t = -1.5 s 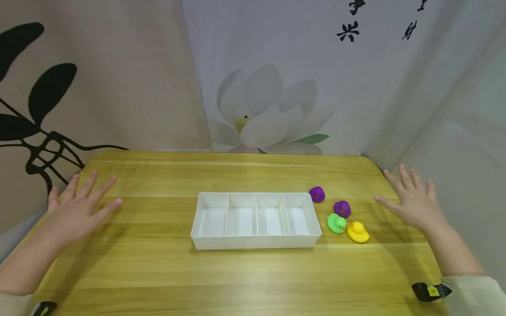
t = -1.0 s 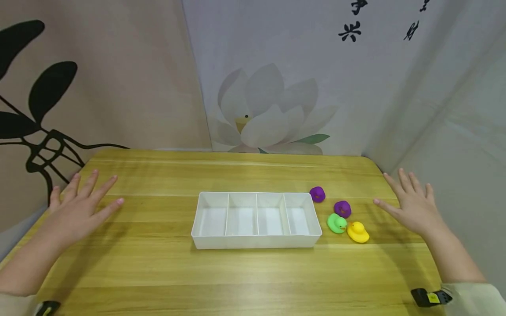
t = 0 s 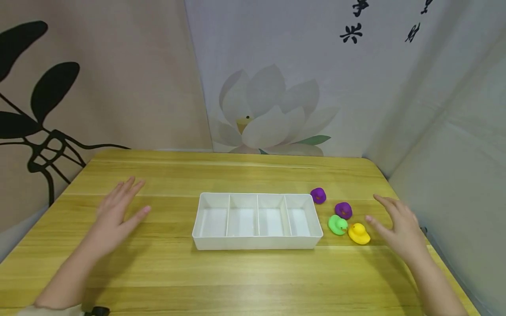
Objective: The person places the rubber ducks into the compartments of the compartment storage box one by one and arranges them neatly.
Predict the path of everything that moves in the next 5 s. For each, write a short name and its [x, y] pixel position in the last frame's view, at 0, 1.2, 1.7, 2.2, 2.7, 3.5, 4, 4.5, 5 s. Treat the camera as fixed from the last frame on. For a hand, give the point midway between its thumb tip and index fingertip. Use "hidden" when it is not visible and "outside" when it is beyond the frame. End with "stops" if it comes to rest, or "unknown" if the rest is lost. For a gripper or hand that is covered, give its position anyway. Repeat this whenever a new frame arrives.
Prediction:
yellow rubber duck: [359, 233] [359, 233] [358, 233] [359, 231] [358, 227] [332, 215] [306, 209] [284, 208] [260, 206]
left hand: [143, 194] [187, 214] [192, 219] stops
right hand: [365, 206] [353, 225] [352, 227] [355, 225] [355, 223] [327, 214] [301, 209] [279, 209] [254, 206]

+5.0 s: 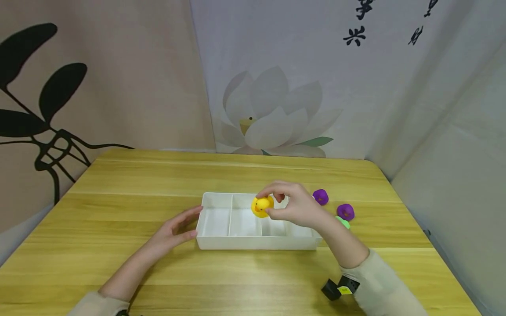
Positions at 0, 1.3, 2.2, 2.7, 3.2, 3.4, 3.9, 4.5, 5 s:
yellow rubber duck: [263, 206] [221, 211] [219, 214] [219, 217] [220, 222] stops
right hand: [257, 206] [217, 210] [215, 212] [214, 214] [215, 218] [215, 218] [215, 219] [214, 214] [217, 211]

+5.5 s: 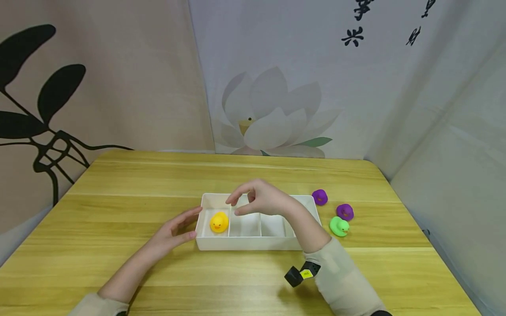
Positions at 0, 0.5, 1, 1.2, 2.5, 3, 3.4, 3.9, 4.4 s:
right hand: [227, 209] [243, 211] [274, 215] [285, 217] [338, 220] [337, 223] [336, 224] [338, 222] [340, 219]

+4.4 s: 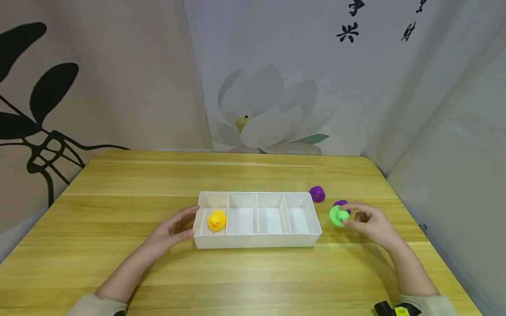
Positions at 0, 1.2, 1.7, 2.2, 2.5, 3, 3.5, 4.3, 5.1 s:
green rubber duck: [339, 216] [323, 211] [304, 207] [280, 208] [267, 208] [254, 208] [248, 212] [245, 219] [243, 221]
right hand: [337, 215] [319, 211] [301, 207] [275, 208] [261, 208] [247, 208] [240, 211] [237, 218] [236, 220]

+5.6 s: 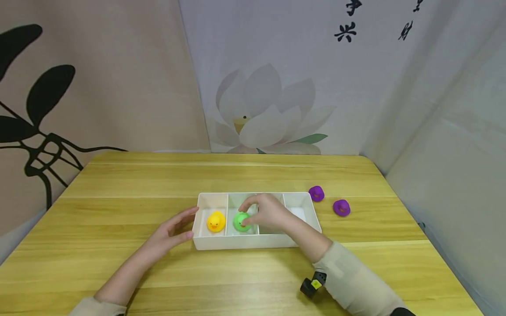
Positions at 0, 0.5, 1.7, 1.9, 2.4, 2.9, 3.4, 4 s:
right hand: [236, 219] [244, 212] [295, 210] [304, 210] [322, 208] [334, 206] [339, 206] [338, 205]

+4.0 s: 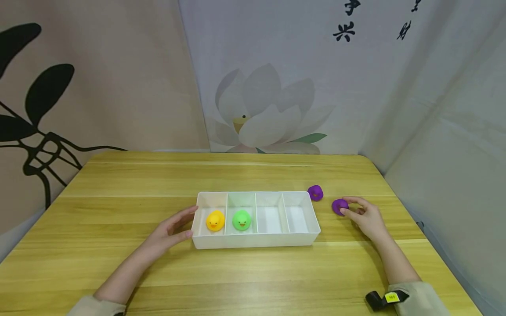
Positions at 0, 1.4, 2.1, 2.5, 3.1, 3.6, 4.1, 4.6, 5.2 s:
purple rubber duck: [340, 207] [336, 201] [325, 203] [317, 205] [299, 207] [284, 208] [275, 212] [273, 210] [269, 214]
right hand: [336, 204] [333, 199] [324, 202] [316, 205] [299, 209] [283, 210] [273, 213] [270, 211] [265, 214]

